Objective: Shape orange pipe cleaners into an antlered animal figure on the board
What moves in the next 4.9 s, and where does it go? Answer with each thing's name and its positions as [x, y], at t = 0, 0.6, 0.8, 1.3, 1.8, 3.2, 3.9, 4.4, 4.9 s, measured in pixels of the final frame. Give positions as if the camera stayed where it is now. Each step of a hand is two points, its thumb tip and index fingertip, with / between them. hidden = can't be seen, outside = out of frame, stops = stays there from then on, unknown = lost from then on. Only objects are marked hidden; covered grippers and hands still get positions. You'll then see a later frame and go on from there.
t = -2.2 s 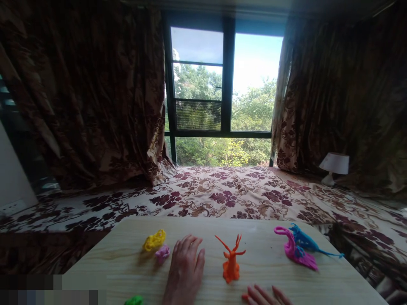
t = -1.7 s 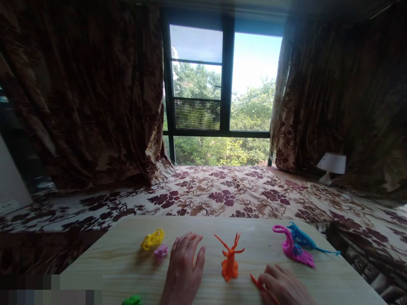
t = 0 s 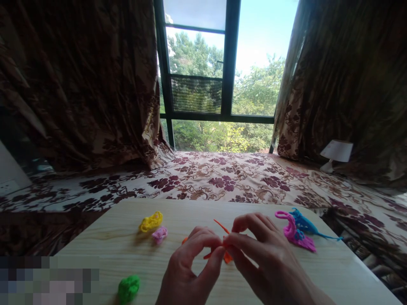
thin orange strip: [223, 243] [246, 231] [233, 242] [223, 239] [230, 239] [262, 288] outside outside outside
left hand: [224, 250]/[227, 253] [212, 237]/[212, 228] [216, 240]/[214, 230] [219, 239]/[217, 230] [232, 249]/[233, 238] [252, 293]/[259, 301] outside outside outside
right hand: [234, 247]/[225, 247] [245, 231]/[239, 227] [237, 236]/[228, 238] [230, 245]/[225, 244] [240, 241]/[235, 230] [272, 289]/[263, 288] outside/[263, 300] outside/[266, 304] outside

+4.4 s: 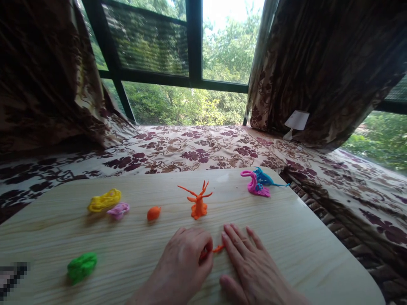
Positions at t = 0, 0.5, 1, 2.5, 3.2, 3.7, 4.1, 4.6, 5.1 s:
thin orange strip: [218, 249] [219, 254] [229, 253] [226, 231] [211, 222] [214, 231] [214, 229] [208, 232] [214, 256]
left hand: [206, 251]/[209, 260] [206, 253]/[210, 262] [210, 258]/[214, 256] [213, 240]/[217, 233] [205, 225]/[209, 234] [210, 230]/[207, 244] [208, 233]/[207, 246] [207, 234]/[206, 246] [177, 206]/[177, 201]
right hand: [231, 285]/[226, 243] [234, 284]/[228, 245] [253, 243]/[243, 219] [226, 235]/[220, 238] [227, 224]/[214, 220] [225, 241]/[206, 220] [224, 215]/[209, 225] [214, 235]/[210, 240] [217, 223]/[213, 225]

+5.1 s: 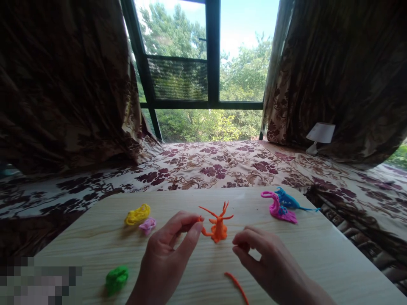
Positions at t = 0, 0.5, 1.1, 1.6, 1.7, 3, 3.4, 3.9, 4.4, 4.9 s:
left hand: [202, 228]/[202, 222] [199, 219]/[201, 213] [203, 223]/[204, 216] [206, 226]/[206, 212] [206, 225]/[207, 213] [201, 220]/[201, 215] [200, 220]/[199, 209] [183, 213]/[193, 205] [146, 199]/[172, 186] [153, 199]/[174, 185]
right hand: [240, 249]/[236, 250] [211, 230]/[207, 218] [214, 224]/[209, 223] [213, 225]/[208, 220] [213, 225]/[209, 221] [215, 222]/[209, 225] [215, 222]/[210, 224] [214, 224]/[210, 224] [204, 175]/[199, 154] [161, 169]/[170, 152]

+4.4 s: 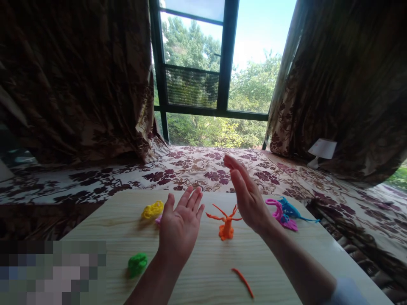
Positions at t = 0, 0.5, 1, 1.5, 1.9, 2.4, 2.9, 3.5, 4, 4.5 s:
orange antlered figure: [226, 226] [226, 226] [226, 226] [226, 226] [226, 226] [226, 226] [226, 226] [232, 216] stops
left hand: [175, 194]/[194, 185] [177, 195]/[193, 185] [183, 190]/[195, 175] [187, 188]/[201, 175] [186, 185]/[199, 171] [191, 184]/[210, 176] [191, 191]/[203, 188] [222, 219]/[221, 214] [220, 213]/[219, 209] [223, 215]/[222, 207]
right hand: [231, 177]/[225, 160] [193, 170]/[196, 156] [184, 190]/[189, 174] [188, 188]/[193, 171] [189, 183]/[194, 167] [219, 158]/[210, 151] [266, 199]/[262, 191] [229, 222]/[227, 222] [228, 225]/[227, 225] [228, 226]/[227, 225]

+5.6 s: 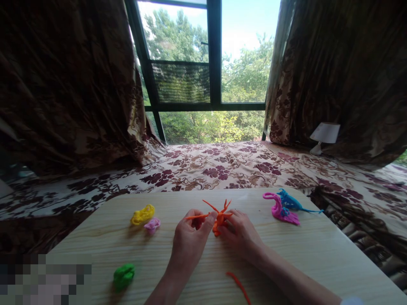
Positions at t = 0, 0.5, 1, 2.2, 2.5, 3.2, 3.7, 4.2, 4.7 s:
thin orange strip: [240, 286] [240, 286] [240, 286] [240, 286] [240, 286] [232, 277] [235, 255] [250, 271] [258, 291]
left hand: [213, 216]/[208, 223] [209, 215]/[206, 219] [214, 218]/[213, 211] [213, 218]/[208, 222] [216, 226]/[209, 225] [208, 234]/[205, 239] [233, 255]/[237, 265] [247, 274]/[250, 282] [235, 251]/[242, 253]
right hand: [221, 227]/[220, 226] [221, 227]/[220, 225] [222, 226]/[221, 226] [221, 227]/[219, 225] [232, 232]/[229, 224] [237, 284]/[242, 280] [241, 260]/[238, 262] [259, 274]/[252, 277] outside/[257, 278]

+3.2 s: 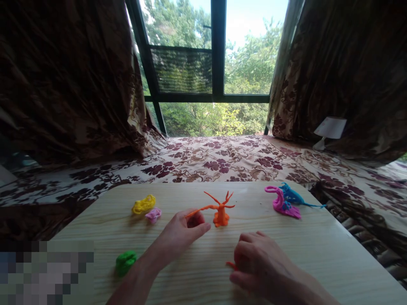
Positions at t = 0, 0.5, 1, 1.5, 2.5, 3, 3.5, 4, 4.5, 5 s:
thin orange strip: [231, 265] [236, 245] [250, 261] [257, 279] [258, 277] [262, 269] [265, 261] [269, 253] [252, 249] [247, 243]
left hand: [209, 225]/[206, 229] [234, 246]/[238, 255] [248, 264]/[250, 271] [236, 241]/[243, 243] [235, 240]/[241, 242] unknown
right hand: [237, 273]/[243, 269] [242, 250]/[238, 252] [260, 264]/[252, 267] outside/[257, 268] [270, 287]/[256, 268] unknown

